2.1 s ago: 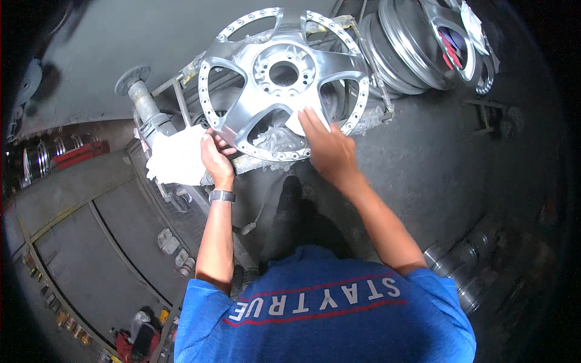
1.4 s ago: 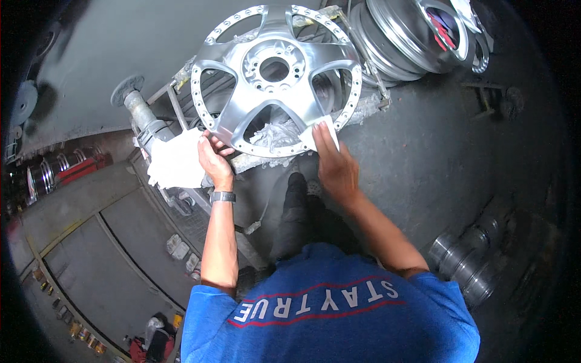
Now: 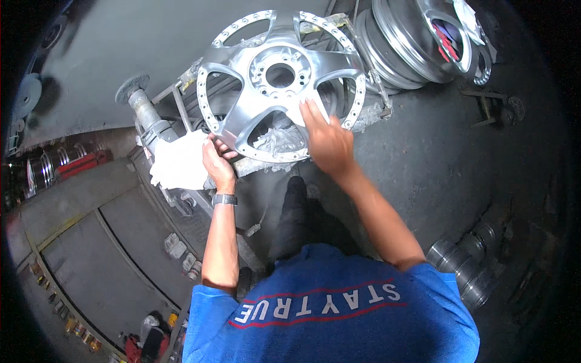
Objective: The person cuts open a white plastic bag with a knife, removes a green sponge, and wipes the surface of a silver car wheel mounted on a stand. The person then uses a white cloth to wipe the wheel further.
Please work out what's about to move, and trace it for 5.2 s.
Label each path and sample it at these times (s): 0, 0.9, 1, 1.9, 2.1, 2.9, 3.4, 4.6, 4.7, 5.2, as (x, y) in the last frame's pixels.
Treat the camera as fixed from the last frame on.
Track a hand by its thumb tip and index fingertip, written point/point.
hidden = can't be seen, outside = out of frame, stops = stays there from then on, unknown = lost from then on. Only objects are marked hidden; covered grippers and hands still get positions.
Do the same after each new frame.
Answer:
small folded white cloth: (307, 109) (328, 79) (335, 74) (342, 76) (336, 76) (345, 74) (349, 72) (345, 66) (348, 64) (350, 74)
right hand: (316, 132)/(306, 106) (326, 99)/(322, 75) (331, 93)/(330, 69) (339, 94)/(340, 70) (337, 96)/(337, 72) (344, 91)/(345, 70) (343, 91)/(343, 69) (342, 84)/(340, 63) (348, 80)/(347, 58) (353, 89)/(351, 67)

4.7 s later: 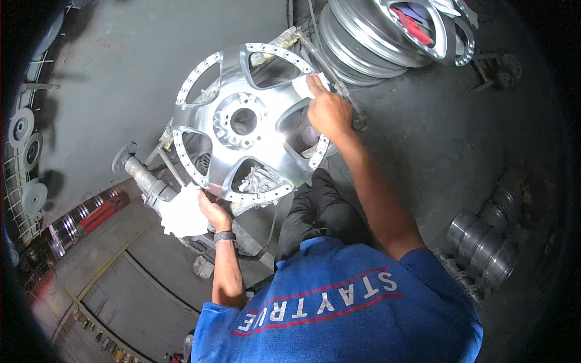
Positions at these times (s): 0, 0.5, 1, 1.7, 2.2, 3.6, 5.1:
small folded white cloth: (310, 85) (316, 94) (315, 80) (303, 92) (314, 85) (274, 100) (270, 98)
right hand: (314, 103)/(308, 79) (322, 110)/(315, 85) (328, 96)/(318, 71) (305, 112)/(297, 86) (318, 101)/(310, 77) (280, 121)/(269, 98) (280, 118)/(273, 95)

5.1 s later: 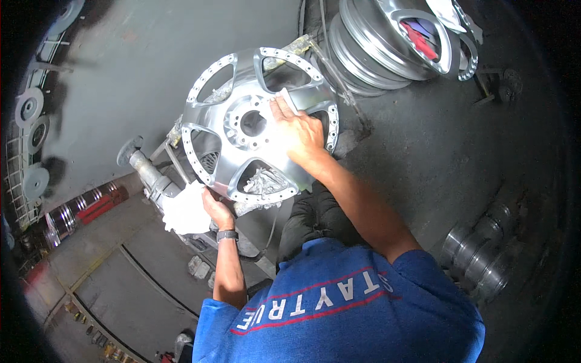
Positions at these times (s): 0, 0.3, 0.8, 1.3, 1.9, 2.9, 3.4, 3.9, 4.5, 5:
small folded white cloth: (280, 103) (327, 92) (312, 96) (314, 96) (327, 97) (324, 95) (329, 102) (332, 102) (323, 98) (301, 110)
right hand: (288, 123)/(282, 100) (329, 107)/(327, 84) (314, 117)/(308, 93) (315, 118)/(310, 93) (327, 115)/(326, 91) (328, 113)/(326, 89) (338, 113)/(329, 89) (345, 114)/(331, 92) (332, 113)/(323, 88) (311, 129)/(300, 103)

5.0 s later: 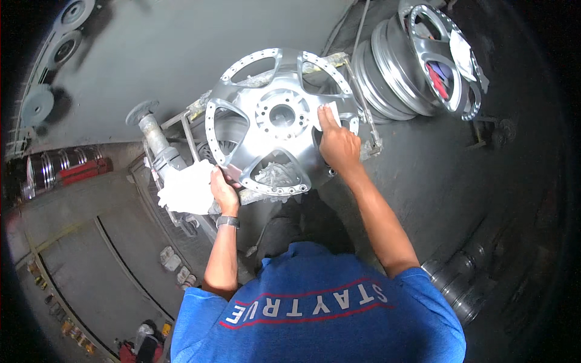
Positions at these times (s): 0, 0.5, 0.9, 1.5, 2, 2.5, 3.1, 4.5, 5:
small folded white cloth: (327, 115) (321, 99) (307, 89) (295, 87) (294, 64) (293, 57) (296, 55) (284, 53) (289, 57)
left hand: (214, 169)/(225, 167) (215, 170)/(223, 164) (209, 176)/(216, 170) (206, 180)/(211, 175) (205, 183)/(208, 177) (205, 186)/(213, 179) (213, 183)/(211, 183) stops
right hand: (332, 134)/(327, 110) (334, 121)/(313, 98) (325, 106)/(301, 93) (315, 93)/(290, 86) (309, 77)/(289, 66) (305, 67)/(287, 57) (308, 67)/(293, 55) (304, 55)/(282, 51) (305, 61)/(282, 54)

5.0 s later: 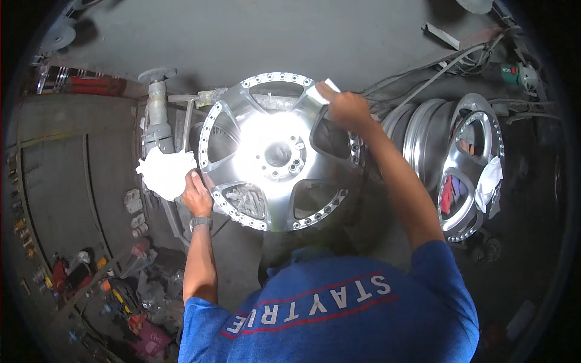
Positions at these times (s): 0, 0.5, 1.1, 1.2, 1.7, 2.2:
small folded white cloth: (322, 92) (306, 114) (318, 111) (311, 115) (293, 120) (318, 105)
right hand: (335, 105)/(318, 85) (315, 132)/(300, 109) (316, 134)/(304, 111) (312, 137)/(301, 113) (302, 143)/(292, 119) (325, 122)/(312, 100)

